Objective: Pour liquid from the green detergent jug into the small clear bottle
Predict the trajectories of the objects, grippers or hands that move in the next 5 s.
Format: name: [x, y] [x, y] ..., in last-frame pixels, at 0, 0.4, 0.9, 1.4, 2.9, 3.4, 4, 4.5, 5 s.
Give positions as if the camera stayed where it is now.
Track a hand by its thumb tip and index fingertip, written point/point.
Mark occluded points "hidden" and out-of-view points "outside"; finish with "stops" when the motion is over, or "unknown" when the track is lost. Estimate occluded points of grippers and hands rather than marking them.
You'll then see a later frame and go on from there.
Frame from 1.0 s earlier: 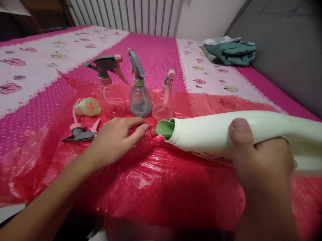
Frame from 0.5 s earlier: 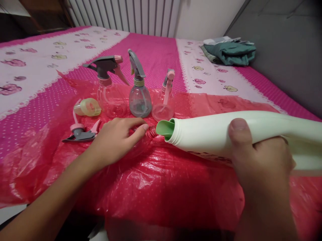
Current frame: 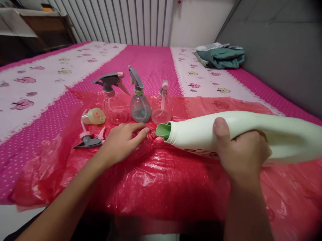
pale green detergent jug: [239, 136] [236, 135] [230, 135] [234, 135] [234, 132] [229, 134] [230, 133] [233, 131] [233, 132]
right hand: [217, 117]/[222, 129] [215, 117]/[219, 132] [212, 120]/[219, 135] [211, 123]/[217, 138] [214, 119]/[221, 133] [216, 123]/[224, 133] [215, 121]/[222, 132] [215, 117]/[220, 131] [215, 119]/[221, 132]

